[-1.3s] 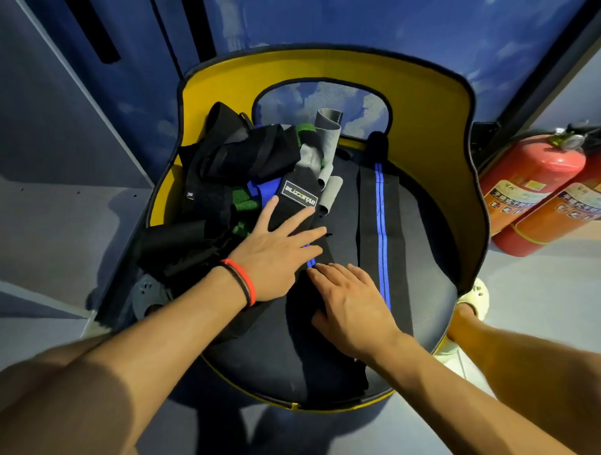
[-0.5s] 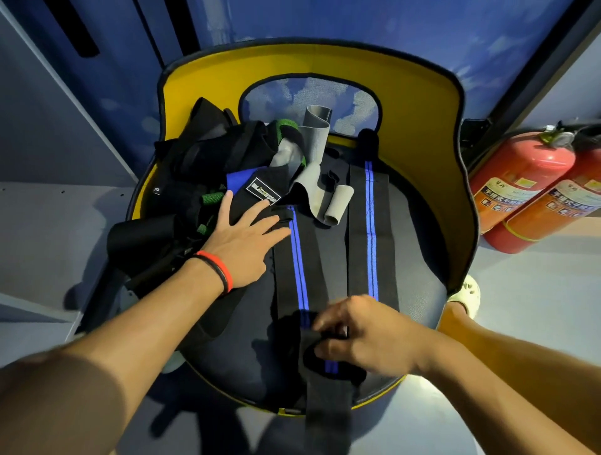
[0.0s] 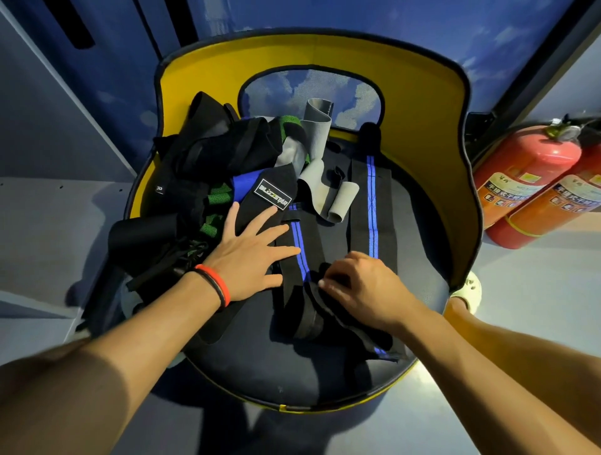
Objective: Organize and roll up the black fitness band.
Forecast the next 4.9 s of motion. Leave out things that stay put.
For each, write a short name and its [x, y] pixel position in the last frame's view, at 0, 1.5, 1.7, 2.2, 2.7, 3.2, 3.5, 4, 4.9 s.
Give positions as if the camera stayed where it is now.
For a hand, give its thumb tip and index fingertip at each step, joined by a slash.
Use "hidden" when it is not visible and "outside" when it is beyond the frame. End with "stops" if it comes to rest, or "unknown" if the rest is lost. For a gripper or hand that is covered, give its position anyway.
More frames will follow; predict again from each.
black wrist wrap with blue stripes: [308, 286] [319, 213] [347, 238] [346, 260] [301, 230] [256, 205] [275, 219] [300, 210] [321, 201]
gray strap: [315, 159] [315, 159] [315, 159] [315, 159] [318, 141] [309, 134] [313, 125] [314, 118] [314, 118]
left hand: [285, 274]/[301, 246] [296, 225]/[304, 222] [301, 255]/[309, 244] [321, 263]/[343, 252] [289, 174]/[291, 154] [241, 132]/[240, 105] [269, 145]/[260, 125] [304, 160]/[304, 131] [308, 166]/[305, 145]
right hand: [319, 280]/[325, 281] [389, 219]/[372, 188] [403, 201]/[413, 221] [393, 212]/[380, 222] [342, 214]/[344, 203] [282, 215]/[270, 208] [317, 207]/[302, 205] [349, 190]/[367, 168] [377, 165]/[379, 169]

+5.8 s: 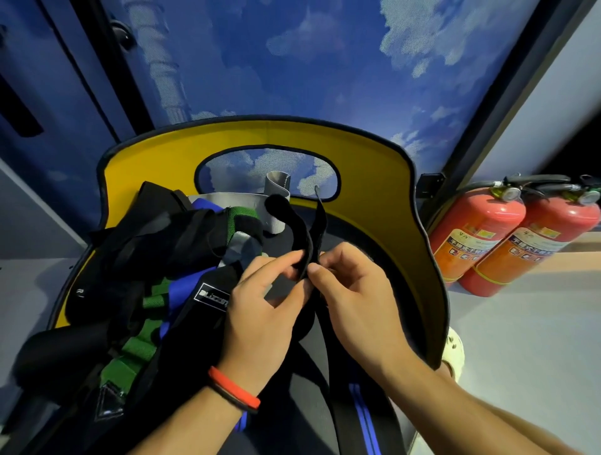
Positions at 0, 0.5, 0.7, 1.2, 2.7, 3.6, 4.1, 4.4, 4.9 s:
black wrist wrap with blue stripes: [302, 272] [302, 288] [308, 309] [329, 331] [318, 271] [330, 348] [328, 326] [326, 328] [320, 336]
black wrist wrap with blue stripes: [352, 385] [345, 365] [343, 395] outside [414, 433] [414, 433] outside hidden hidden
left hand: [310, 280]/[308, 250] [296, 258]/[288, 234] [279, 248]/[274, 229] [302, 246]/[307, 232] [311, 224]/[303, 241] [298, 249]/[314, 253] [313, 326]/[306, 295] [312, 328]/[305, 294] [298, 369]/[304, 326]
right hand: [311, 265]/[316, 276] [329, 245]/[336, 259] [330, 239]/[329, 257] [354, 230]/[338, 261] [300, 304]/[325, 262] [293, 301]/[323, 260] [326, 346]/[350, 320] [330, 342]/[348, 327] [330, 372]/[339, 324]

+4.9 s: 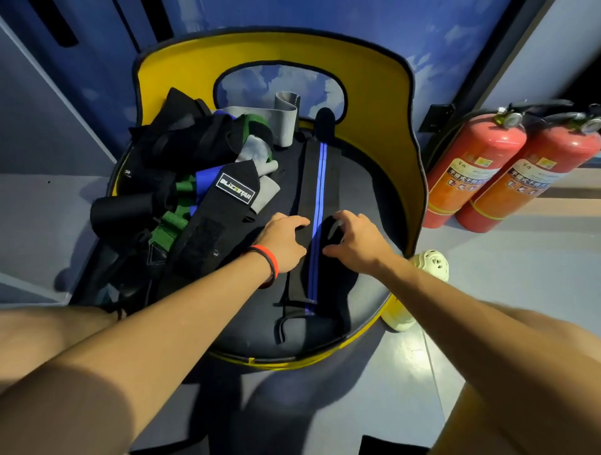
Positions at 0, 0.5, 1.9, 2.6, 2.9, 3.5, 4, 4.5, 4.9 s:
left hand: [298, 247]/[305, 218] [296, 297]/[303, 287] [292, 291]/[303, 294] [299, 290]/[298, 283] [300, 279]/[299, 282] [303, 269]/[296, 273] [299, 294]/[296, 284] [301, 278]/[296, 275] [306, 276]/[294, 269]
right hand: [323, 250]/[334, 219] [322, 303]/[325, 280] [330, 291]/[327, 289] [327, 299]/[329, 292] [325, 284]/[332, 282] [326, 294]/[332, 278] [323, 299]/[329, 284] [329, 282]/[338, 275] [326, 263]/[340, 267]

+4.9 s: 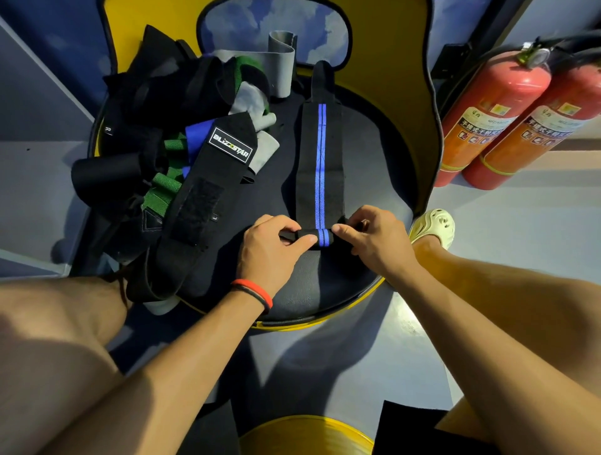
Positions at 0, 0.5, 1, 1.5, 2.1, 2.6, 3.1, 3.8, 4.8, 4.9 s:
black wrist wrap with blue stripes: [320, 176] [320, 177] [321, 195] [320, 188] [324, 188] [328, 187] [320, 199] [320, 194] [325, 196] [332, 204]
left hand: [312, 237]/[299, 230] [309, 226]/[300, 231] [318, 257]/[306, 248] [309, 233]/[308, 237] [309, 227]/[304, 226] [310, 219]/[304, 225] [306, 217]/[298, 210] [300, 213]/[306, 207] [309, 213]/[300, 210] [312, 217]/[303, 221]
right hand: [332, 223]/[347, 227] [337, 249]/[338, 226] [343, 261]/[340, 252] [338, 230]/[352, 241] [338, 222]/[348, 217] [334, 254]/[334, 233] [346, 264]/[332, 246] [333, 235]/[330, 219] [333, 239]/[336, 224] [333, 246]/[335, 236]

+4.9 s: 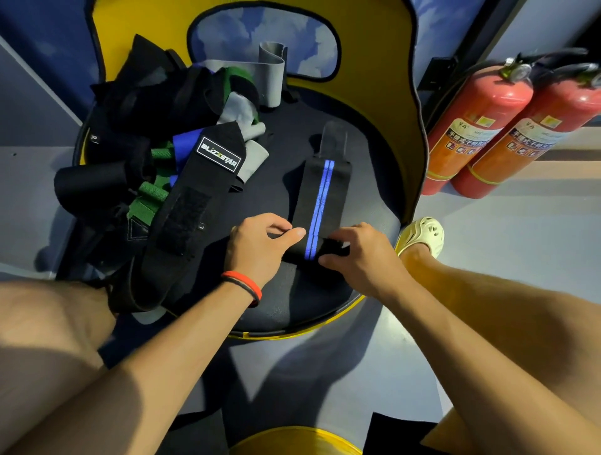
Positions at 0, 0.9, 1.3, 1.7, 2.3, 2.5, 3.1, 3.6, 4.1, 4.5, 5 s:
black wrist wrap with blue stripes: [319, 214] [313, 214] [316, 217] [312, 230] [311, 232] [310, 232] [309, 235] [307, 231] [305, 233] [305, 228] [305, 222]
left hand: [299, 227]/[291, 231] [300, 221]/[278, 256] [298, 215]/[285, 232] [307, 243]/[294, 251] [306, 238]/[287, 246] [297, 209]/[285, 200] [296, 219]/[302, 198] [290, 211]/[296, 180] [289, 219]/[274, 181] [292, 217]/[289, 227] [293, 211]/[282, 212]
right hand: [321, 256]/[322, 245] [327, 226]/[340, 229] [325, 243]/[329, 221] [326, 250]/[327, 247] [329, 278]/[320, 249] [329, 273]/[318, 242] [321, 274]/[312, 240] [315, 269]/[305, 234] [315, 266]/[306, 232] [309, 249]/[309, 222] [308, 235]/[323, 218]

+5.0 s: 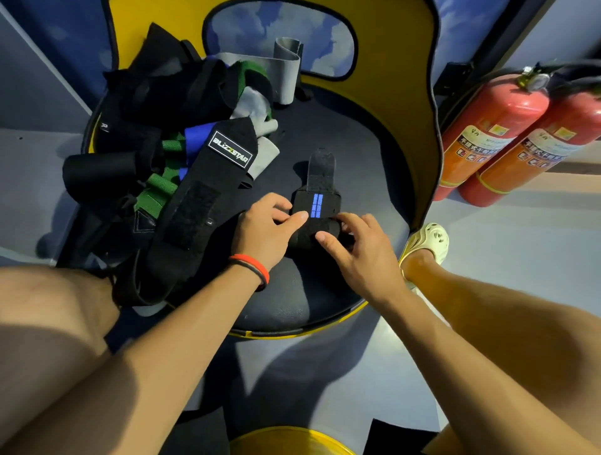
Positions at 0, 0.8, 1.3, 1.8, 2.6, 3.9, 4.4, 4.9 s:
black wrist wrap with blue stripes: [315, 223] [314, 252] [311, 253] [314, 245] [302, 244] [319, 234] [344, 212] [407, 157]
left hand: [303, 211]/[292, 211] [311, 260]/[298, 260] [307, 232]/[276, 262] [309, 234]/[301, 221] [293, 217]/[288, 232] [321, 263]/[316, 213] [348, 241]/[343, 196] [406, 174]/[399, 151]
right hand: [318, 237]/[333, 220] [326, 269]/[325, 238] [322, 249]/[327, 233] [315, 259]/[323, 232] [304, 276]/[312, 226] [308, 258]/[322, 243] [371, 223]/[363, 193] [414, 179]/[419, 149]

